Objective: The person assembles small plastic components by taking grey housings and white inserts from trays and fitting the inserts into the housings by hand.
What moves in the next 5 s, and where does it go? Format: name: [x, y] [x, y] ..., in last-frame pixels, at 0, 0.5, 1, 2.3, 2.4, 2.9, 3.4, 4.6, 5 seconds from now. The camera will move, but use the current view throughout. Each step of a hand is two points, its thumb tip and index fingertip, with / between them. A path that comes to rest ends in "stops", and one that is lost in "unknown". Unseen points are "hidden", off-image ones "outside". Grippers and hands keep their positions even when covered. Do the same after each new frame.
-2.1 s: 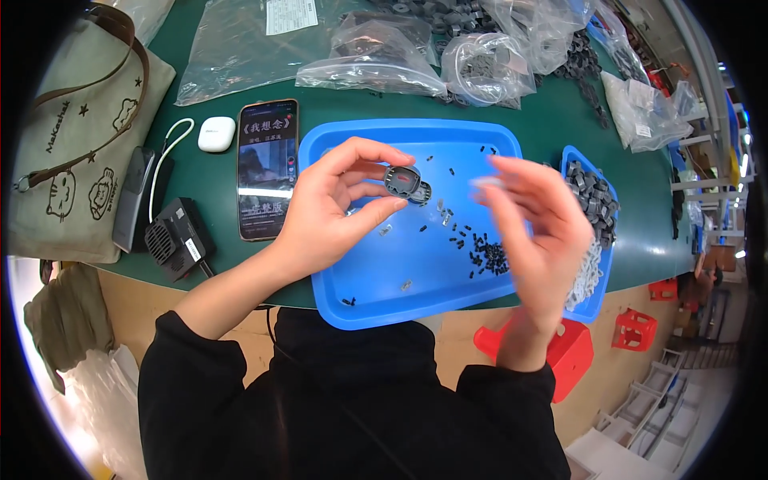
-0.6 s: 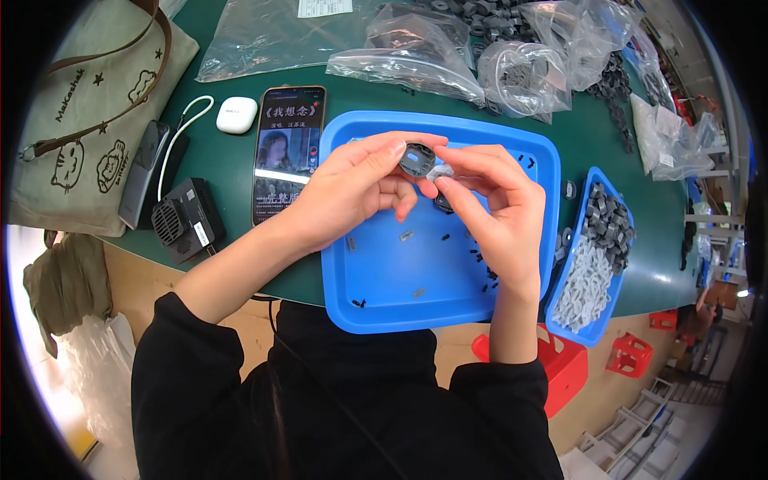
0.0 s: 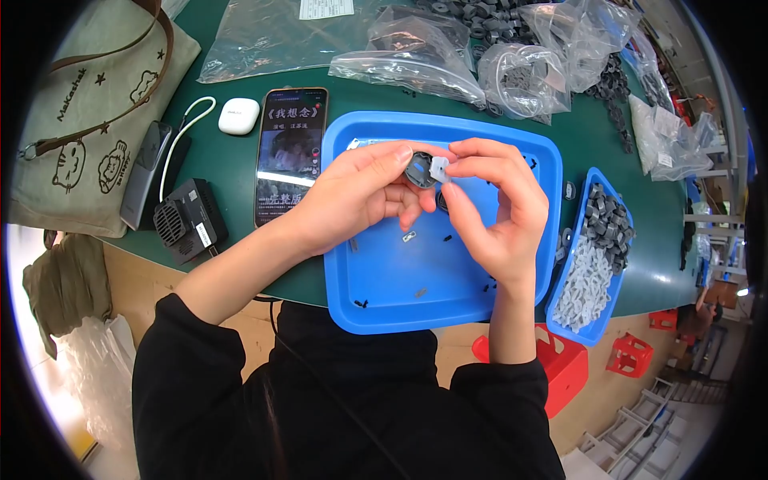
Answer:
dark grey oval plastic housing: [420, 169] [418, 171] [417, 182] [419, 154] [422, 161] [427, 171] [430, 180] [438, 191] [434, 192]
small white plastic insert: [439, 168] [456, 163] [420, 186] [420, 154] [424, 160] [427, 171] [431, 178] hidden hidden
left hand: [406, 144]/[448, 157] [408, 149]/[438, 165] [415, 154]/[409, 203] [411, 148]/[435, 160] [417, 161]/[432, 160] [408, 168]/[423, 157] [415, 180]/[430, 163] [415, 198]/[434, 175] [412, 197]/[431, 182]
right hand: [450, 185]/[455, 167] [460, 177]/[468, 158] [439, 193]/[447, 179] [439, 168]/[449, 137] [430, 176]/[435, 148] [439, 169]/[438, 141] [431, 183]/[433, 156] [435, 198]/[440, 159] [424, 196]/[433, 163]

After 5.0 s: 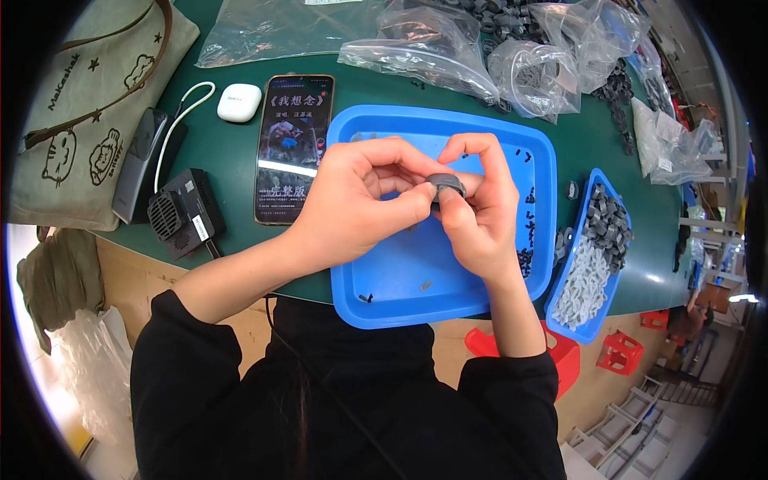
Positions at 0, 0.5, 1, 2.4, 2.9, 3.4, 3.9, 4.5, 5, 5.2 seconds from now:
dark grey oval plastic housing: [445, 188] [439, 189] [429, 191] [454, 183] [450, 186] [448, 174] [442, 162] [459, 159] [633, 226] hidden
small white plastic insert: hidden hidden [431, 192] [455, 182] [451, 186] hidden hidden hidden hidden hidden
left hand: [423, 193]/[443, 179] [426, 195]/[439, 176] [413, 196]/[420, 182] [435, 181]/[451, 163] [432, 179]/[446, 161] [426, 167]/[436, 151] [422, 146]/[442, 160] [421, 143]/[440, 150] [416, 193]/[427, 184] [407, 189]/[418, 177]
right hand: [434, 192]/[445, 159] [443, 195]/[447, 151] [432, 204]/[436, 151] [451, 191]/[449, 132] [461, 198]/[448, 138] [440, 193]/[444, 139] [439, 169]/[440, 121] [454, 171]/[452, 128] [627, 224]/[635, 228] [622, 228]/[624, 234]

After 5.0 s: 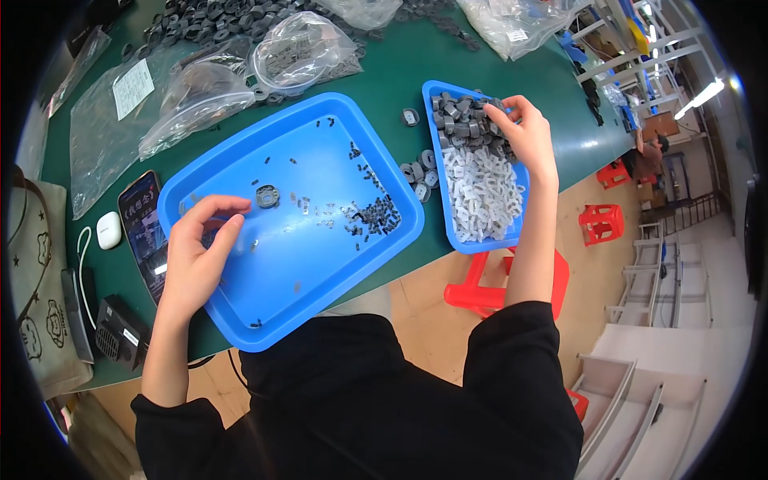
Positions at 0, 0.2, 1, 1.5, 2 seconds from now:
dark grey oval plastic housing: hidden hidden hidden [364, 58] [366, 84]
left hand: [238, 222]/[247, 208] [233, 223]/[239, 207] [231, 224]/[230, 207] [233, 220]/[231, 203] [236, 220]/[234, 198]
right hand: [485, 110]/[502, 108] [484, 117]/[497, 121] [458, 111]/[454, 101] [365, 64]/[371, 58] [365, 91]/[381, 80]

